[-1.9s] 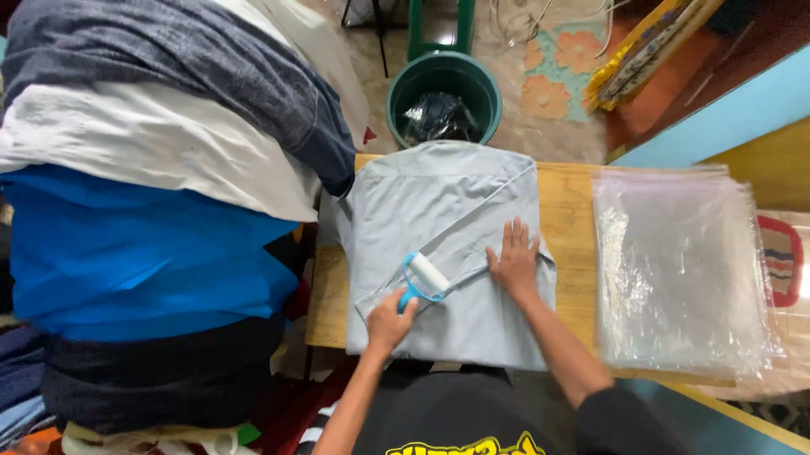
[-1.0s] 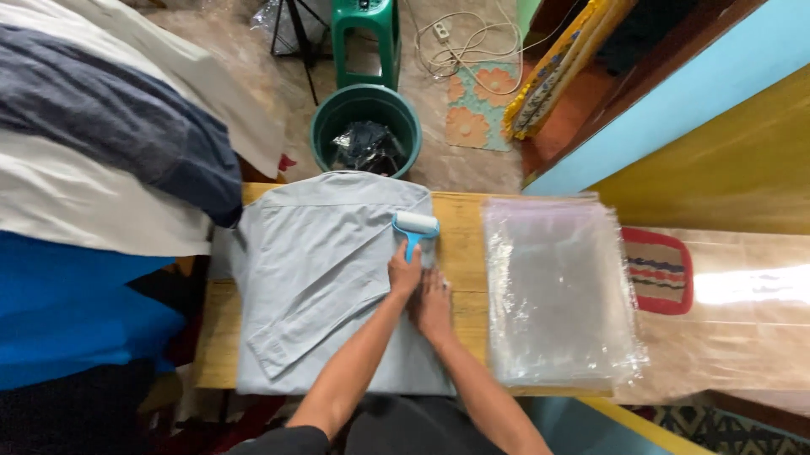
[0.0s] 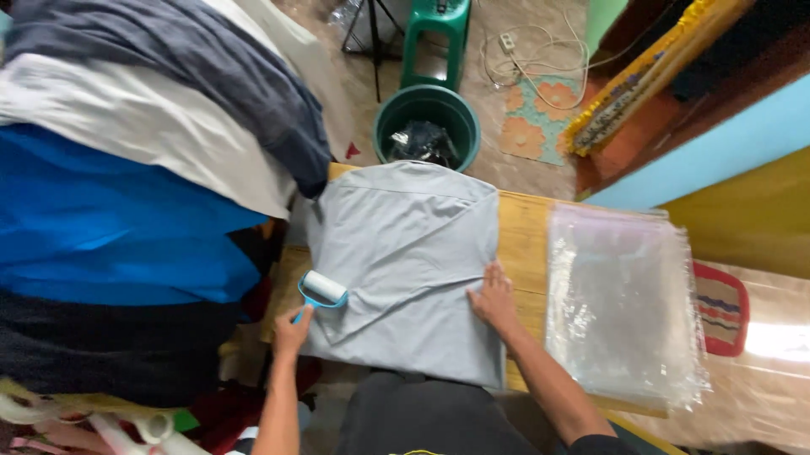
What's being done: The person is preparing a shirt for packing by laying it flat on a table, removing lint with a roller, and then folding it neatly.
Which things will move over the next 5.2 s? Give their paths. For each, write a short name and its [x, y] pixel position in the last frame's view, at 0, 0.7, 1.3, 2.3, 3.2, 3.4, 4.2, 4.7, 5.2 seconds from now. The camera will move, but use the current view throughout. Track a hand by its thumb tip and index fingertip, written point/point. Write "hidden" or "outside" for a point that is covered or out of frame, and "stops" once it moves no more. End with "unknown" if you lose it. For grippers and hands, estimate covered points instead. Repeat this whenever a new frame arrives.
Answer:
blue lint roller: [319, 296] [318, 283] [329, 269] [416, 271] [435, 270] stops
light gray long-sleeved shirt: [408, 272] [408, 272] [408, 270] [409, 270] [419, 268] [420, 268] [425, 265] [423, 259] [426, 258]
left hand: [314, 306]/[308, 305] [314, 295]/[319, 301] [330, 286]/[326, 283] [416, 286]/[405, 283] [325, 235]/[310, 221] [341, 254]/[317, 243] [308, 212]/[304, 207] [302, 259]/[295, 260] [312, 270]/[317, 250]
right hand: [466, 290]/[488, 266] [360, 318]/[354, 290] [427, 265]/[427, 262] [452, 294]/[456, 267] [474, 298]/[486, 272] [465, 265]/[480, 254] [364, 195]/[374, 183] [366, 185]/[380, 173] [369, 182]/[376, 179]

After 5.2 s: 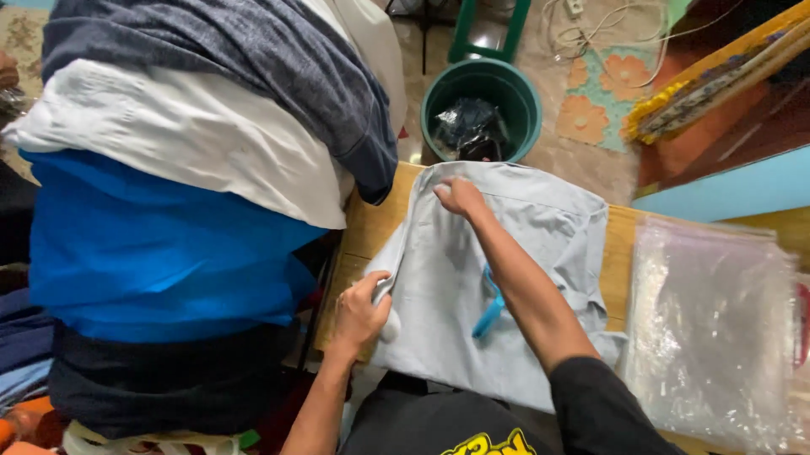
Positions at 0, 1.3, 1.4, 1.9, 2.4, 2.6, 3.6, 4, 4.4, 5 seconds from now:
blue lint roller: [495, 298] [495, 298] [495, 298] [495, 298] [495, 298] [495, 298] [432, 303] [424, 216] [427, 233] [407, 243]
light gray long-sleeved shirt: [496, 278] [498, 294] [496, 296] [495, 290] [498, 289] [492, 281] [491, 289] [501, 291] [494, 286] [496, 283]
left hand: [385, 298]/[389, 276] [450, 308]/[446, 310] [452, 315]/[444, 316] [443, 317]/[439, 318] [436, 330]/[410, 312] [461, 320]/[450, 296] [443, 309]/[435, 315] [430, 223]/[426, 229] [433, 244]/[430, 249] [413, 262]/[409, 272]
right hand: [435, 187]/[441, 181] [492, 283]/[459, 285] [474, 288]/[454, 296] [465, 322]/[471, 311] [481, 372]/[479, 361] [477, 359]/[479, 357] [498, 375]/[502, 372] [498, 381]/[505, 381] [496, 373]/[508, 383] [493, 359]/[510, 375]

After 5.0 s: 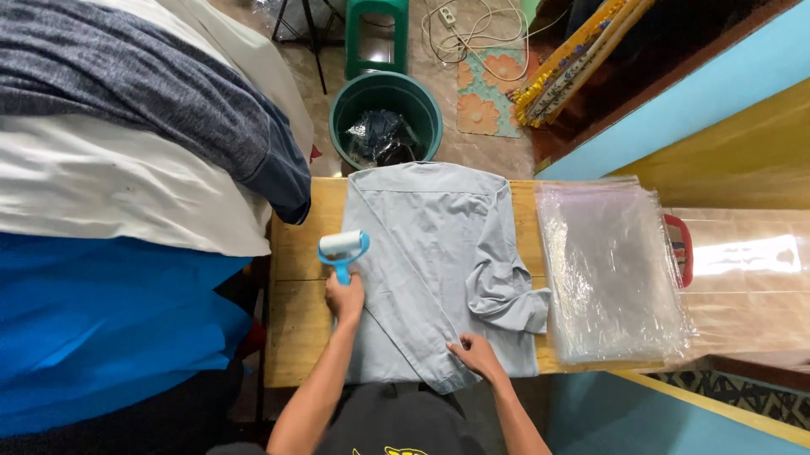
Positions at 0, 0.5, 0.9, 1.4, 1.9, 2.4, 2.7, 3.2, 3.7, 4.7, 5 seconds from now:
blue lint roller: [342, 254] [332, 254] [315, 259] [313, 263] [354, 300] [401, 338] [451, 340] [409, 289] [409, 337] [318, 254] [319, 257]
left hand: [352, 272]/[350, 282] [344, 275]/[343, 282] [334, 277]/[331, 283] [331, 283]/[327, 287] [373, 324]/[369, 330] [426, 361]/[426, 366] [465, 355]/[449, 349] [408, 304]/[420, 322] [406, 362]/[398, 364] [320, 273]/[330, 281] [334, 292]/[304, 278]
right hand: [448, 342]/[465, 351] [394, 260]/[399, 257] [367, 209]/[369, 215] [393, 250]/[401, 236] [455, 328]/[466, 326] [477, 352]/[480, 346] [477, 354]/[477, 352] [485, 354]/[482, 354] [488, 351]/[487, 355] [392, 359]/[396, 336] [410, 345]/[411, 324]

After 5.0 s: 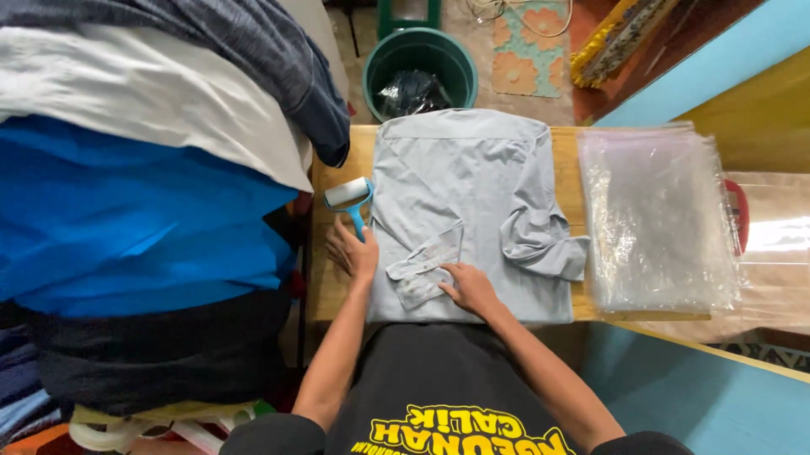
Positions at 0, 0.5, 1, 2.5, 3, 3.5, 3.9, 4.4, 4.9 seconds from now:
left hand: [366, 231]/[337, 218] [394, 286]/[407, 271] [402, 279]/[405, 273] [400, 280]/[400, 279] [406, 287]/[409, 284] [394, 282]/[401, 277] [408, 275]/[406, 270] [457, 252]/[459, 251] [465, 256]/[468, 251]
right hand: [439, 285]/[440, 266] [418, 294]/[415, 281] [448, 317]/[428, 292] [404, 298]/[411, 295] [411, 301]/[415, 298] [403, 298]/[408, 290] [407, 291]/[411, 287] [463, 266]/[463, 263] [467, 260]/[467, 252]

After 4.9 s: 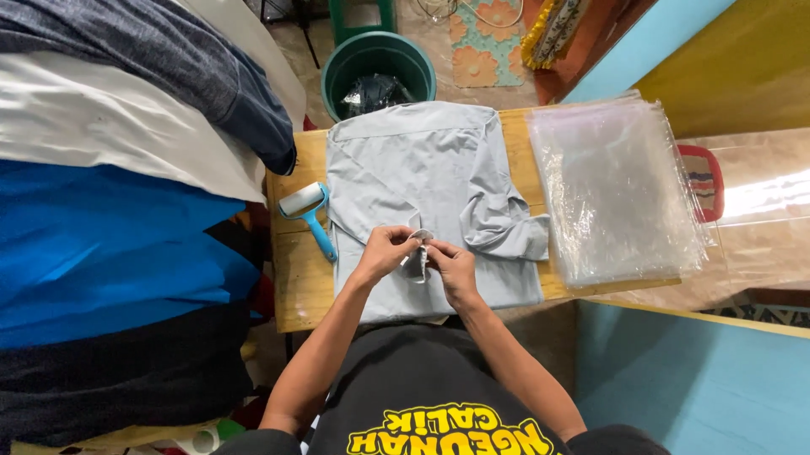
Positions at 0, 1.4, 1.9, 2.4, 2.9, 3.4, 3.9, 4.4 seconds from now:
left hand: [420, 244]/[423, 240] [415, 246]/[417, 246] [415, 243]/[419, 243] [417, 235]/[420, 235] [417, 232]/[418, 238] [415, 235]/[424, 229] [405, 236]/[414, 226] [420, 281]/[416, 278]
right hand: [423, 248]/[425, 241] [420, 250]/[419, 230] [422, 247]/[420, 248] [422, 242]/[422, 244] [418, 241]/[420, 238] [427, 233]/[421, 229] [442, 246]/[433, 237] [429, 278]/[445, 270]

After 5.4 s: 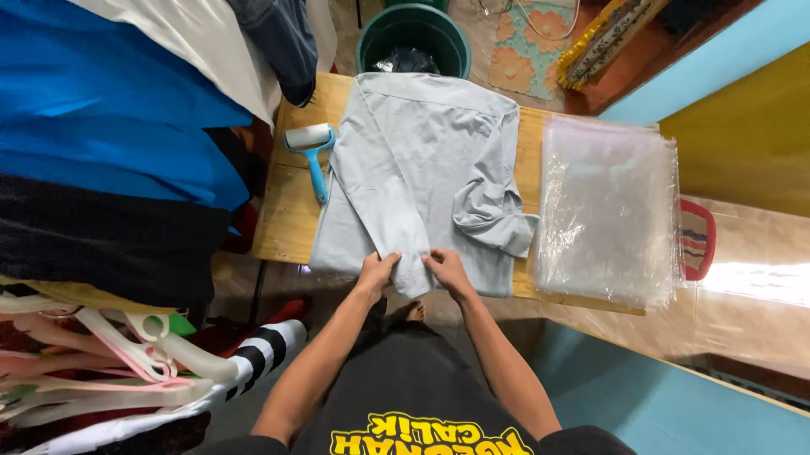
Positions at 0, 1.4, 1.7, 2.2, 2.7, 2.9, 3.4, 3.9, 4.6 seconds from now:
blue lint roller: [310, 148] [422, 249] [337, 165] [356, 137] [332, 106] [301, 135] [336, 152] [404, 168] [352, 161]
light gray long-sleeved shirt: [420, 183] [422, 180] [423, 183] [425, 185] [419, 172] [423, 154] [428, 184] [443, 167] [423, 176]
left hand: [404, 252]/[393, 253] [407, 249]/[396, 242] [315, 167]/[310, 158] [356, 160]/[352, 170] [327, 137]/[327, 148] [299, 170]/[295, 177] [336, 195]/[326, 198] [391, 198]/[378, 214] [353, 199]/[328, 177]
right hand: [417, 256]/[421, 252] [441, 270]/[443, 276] [442, 275]/[446, 281] [441, 274]/[460, 290] [392, 214]/[398, 222] [323, 219]/[307, 208] [484, 230]/[503, 206] [545, 155]/[541, 155] [437, 241]/[447, 232]

